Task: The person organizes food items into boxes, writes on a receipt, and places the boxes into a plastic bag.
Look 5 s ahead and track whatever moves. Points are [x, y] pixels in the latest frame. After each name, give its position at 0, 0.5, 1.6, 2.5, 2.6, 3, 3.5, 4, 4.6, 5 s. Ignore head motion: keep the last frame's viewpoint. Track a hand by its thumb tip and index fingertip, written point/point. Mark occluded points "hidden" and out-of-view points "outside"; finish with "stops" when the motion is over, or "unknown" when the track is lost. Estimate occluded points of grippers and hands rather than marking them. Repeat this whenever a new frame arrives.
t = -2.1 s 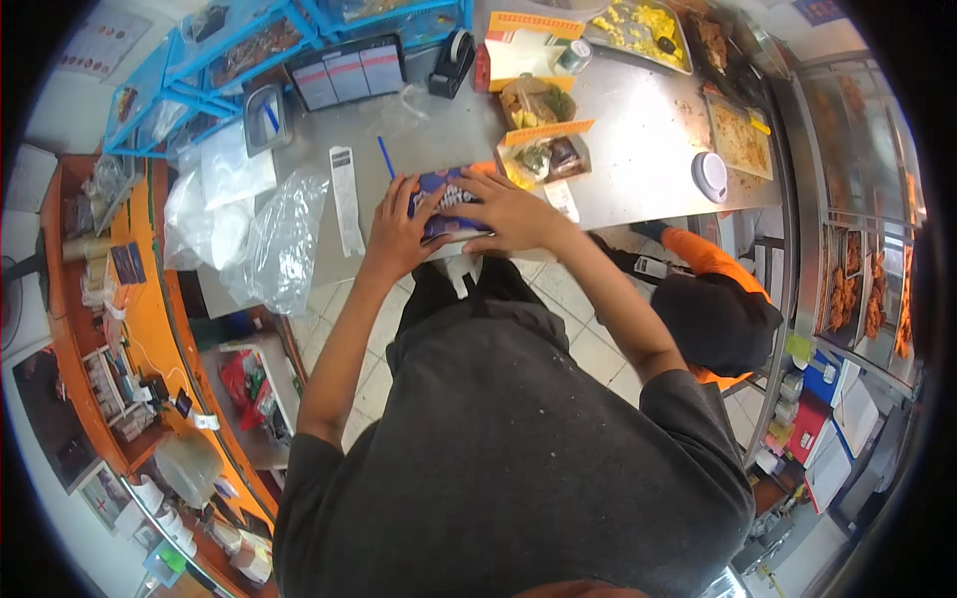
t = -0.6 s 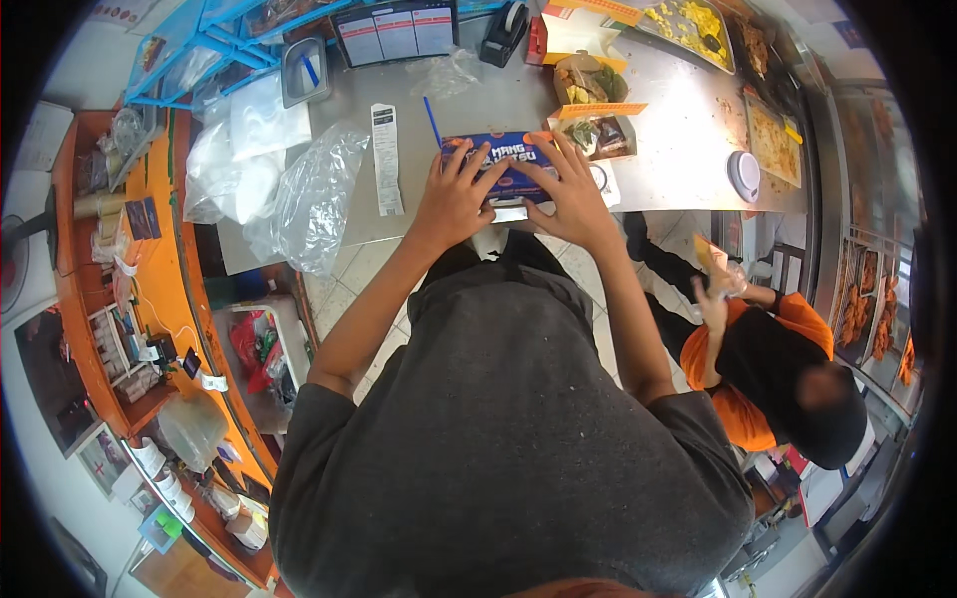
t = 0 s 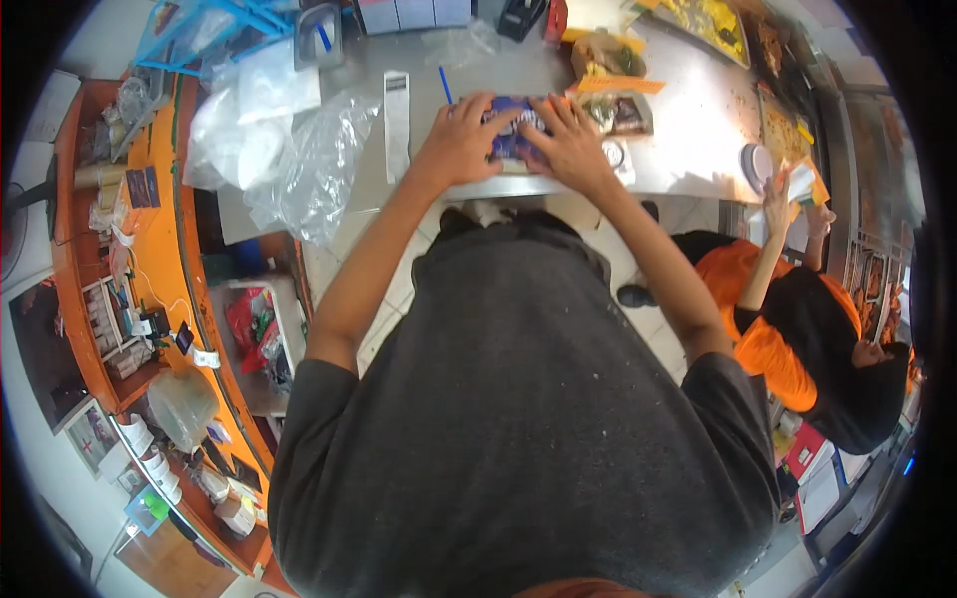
clear plastic bag: [318, 169] [318, 169] [318, 169] [318, 169] [318, 169] [318, 169] [306, 182] [315, 171] [273, 215] [347, 303]
left hand: [494, 161]/[518, 112] [497, 165]/[522, 116] [523, 99]/[510, 87] [469, 129]/[463, 119] [466, 129]/[462, 119] [467, 128]/[453, 123] [287, 227]/[303, 225] [293, 204]/[274, 183] [220, 277]/[230, 248] [338, 322]/[331, 318]
right hand: [525, 152]/[525, 126] [520, 161]/[519, 131] [520, 165]/[516, 138] [563, 146]/[560, 134] [565, 144]/[559, 134] [575, 144]/[561, 133] [349, 201]/[343, 194] [352, 177]/[346, 160] [306, 247]/[305, 232] [345, 328]/[339, 320]

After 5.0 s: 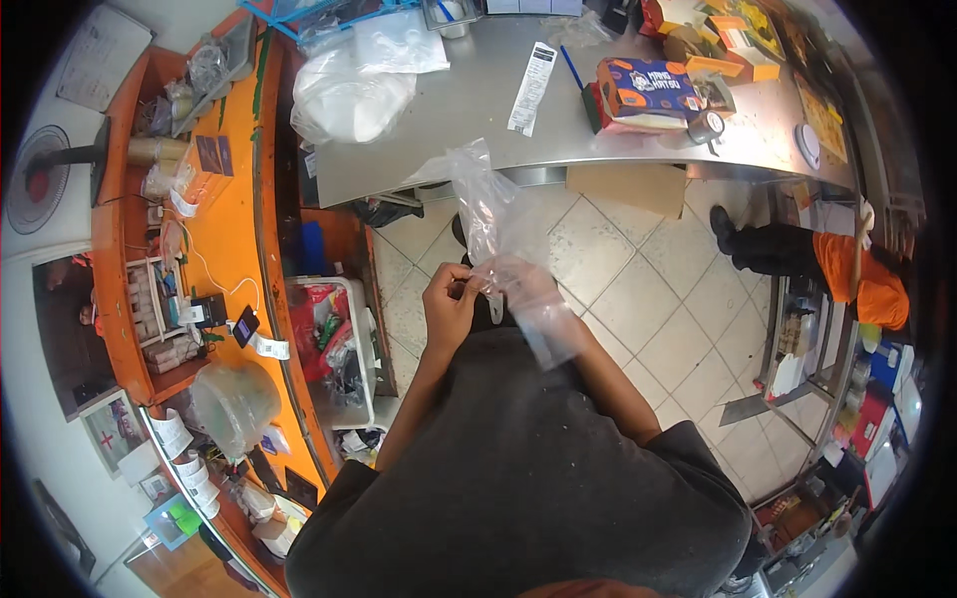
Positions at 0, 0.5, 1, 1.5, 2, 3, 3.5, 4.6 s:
clear plastic bag: [505, 247] [579, 294] [586, 272] [564, 279] [555, 280] [592, 286] [607, 288] [560, 283]
left hand: [481, 279]/[471, 275] [542, 303]/[534, 306] [550, 299]/[550, 291] [550, 308]/[549, 306] [525, 279]/[526, 266] [558, 293]/[557, 290] [573, 285]/[572, 291] [519, 264]/[514, 257]
right hand: [492, 283]/[482, 277] [544, 304]/[548, 308] [554, 290]/[557, 298] [532, 318]/[553, 308] [541, 302]/[540, 293] [555, 299]/[556, 293] [581, 302]/[583, 302] [596, 270]/[599, 265]

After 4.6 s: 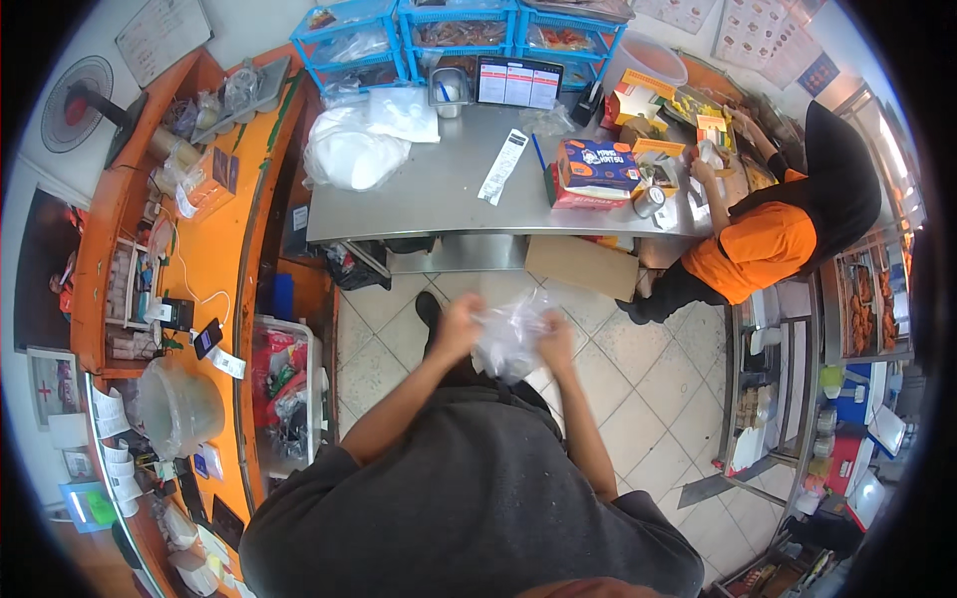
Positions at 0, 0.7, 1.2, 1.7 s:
clear plastic bag: [511, 335] [482, 314] [481, 327] [438, 221]
left hand: [476, 313]/[472, 306] [423, 324]/[417, 302] [426, 315]/[427, 300] [392, 294]/[379, 270]
right hand: [545, 328]/[548, 322] [555, 319]/[556, 312] [521, 321]/[520, 309] [492, 266]/[497, 245]

